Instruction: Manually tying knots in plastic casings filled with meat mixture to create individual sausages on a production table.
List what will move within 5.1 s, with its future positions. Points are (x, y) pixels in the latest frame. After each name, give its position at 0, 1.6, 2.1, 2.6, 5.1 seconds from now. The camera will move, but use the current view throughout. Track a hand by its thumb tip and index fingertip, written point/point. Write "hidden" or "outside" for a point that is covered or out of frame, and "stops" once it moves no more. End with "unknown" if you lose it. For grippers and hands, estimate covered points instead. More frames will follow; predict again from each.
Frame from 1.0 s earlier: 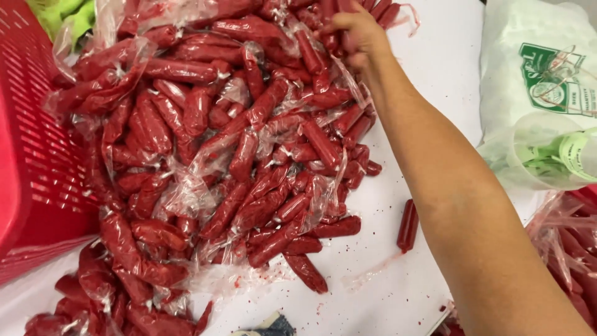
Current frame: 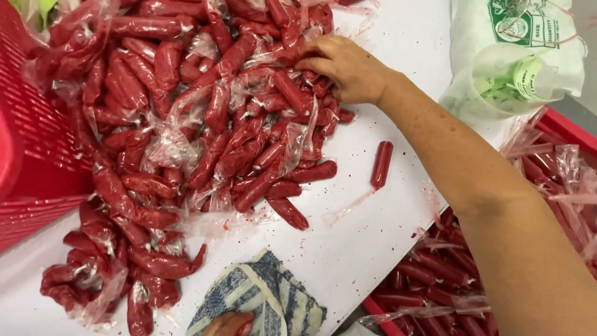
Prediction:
right hand: (322, 84)/(299, 64) (304, 60)/(277, 54) (335, 60)/(327, 57) (322, 76)/(322, 72) outside

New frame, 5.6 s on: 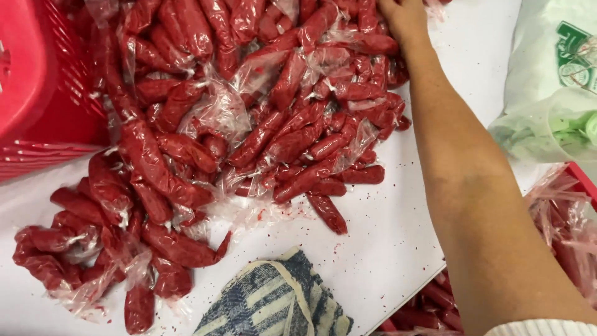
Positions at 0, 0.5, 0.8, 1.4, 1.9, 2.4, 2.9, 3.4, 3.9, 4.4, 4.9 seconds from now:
heap of untied meat-filled casings: (271, 107) (281, 114) (247, 152) (232, 179) stops
right hand: outside (374, 88)/(372, 85) (242, 164)/(240, 141) outside outside outside outside outside outside outside unknown

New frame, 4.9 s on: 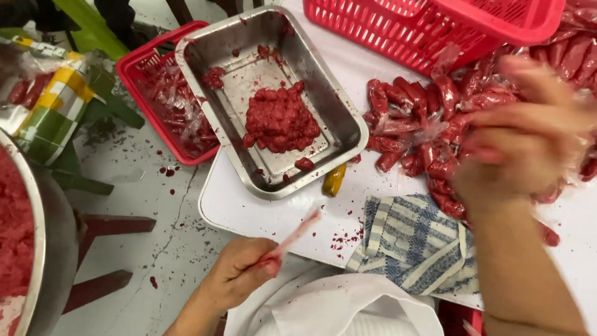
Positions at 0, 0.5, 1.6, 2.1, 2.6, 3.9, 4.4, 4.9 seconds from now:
red sausage in plastic casing: (269, 261) (351, 251) (473, 267) (468, 272) (453, 263) (391, 260) (406, 274) (379, 250)
left hand: (278, 263)/(273, 269) (361, 240)/(357, 247) (363, 119)/(353, 114) (337, 81)/(351, 72) (494, 236)/(493, 252) (343, 230)/(345, 232) (369, 305)/(367, 309) (399, 267)/(398, 284)
right hand: (459, 139)/(453, 127) (377, 223)/(352, 224) (507, 258)/(493, 269) (498, 256)/(487, 267) (449, 246)/(438, 265) (376, 259)/(376, 255) (412, 314)/(398, 319) (420, 261)/(419, 260)

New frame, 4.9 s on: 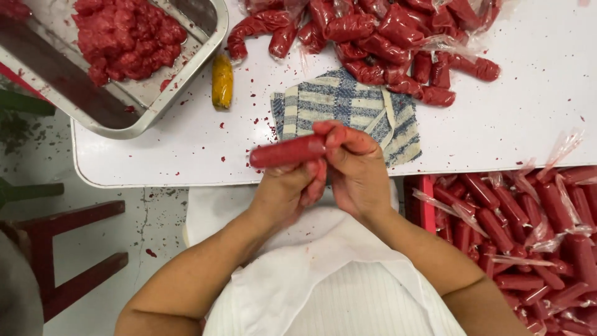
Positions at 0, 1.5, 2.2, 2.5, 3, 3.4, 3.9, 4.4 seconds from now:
red sausage in plastic casing: (287, 151) (317, 128) (317, 157) (486, 58) hidden hidden hidden hidden
red sausage in plastic casing: (476, 66) (476, 66) (476, 66) (476, 66) (476, 66) (469, 96) (475, 93) (375, 125)
left hand: (319, 161)/(321, 179) (333, 162)/(317, 138) (287, 131)/(295, 134) (293, 95)/(297, 85) (281, 136)/(287, 123) (334, 161)/(341, 157) (337, 184)/(346, 181) (405, 134)/(404, 82)
right hand: (330, 147)/(330, 146) (316, 138)/(318, 128) (314, 151)/(299, 145) (531, 26)/(515, 22) outside (485, 117)/(483, 108) (482, 121)/(481, 107) (385, 138)/(374, 99)

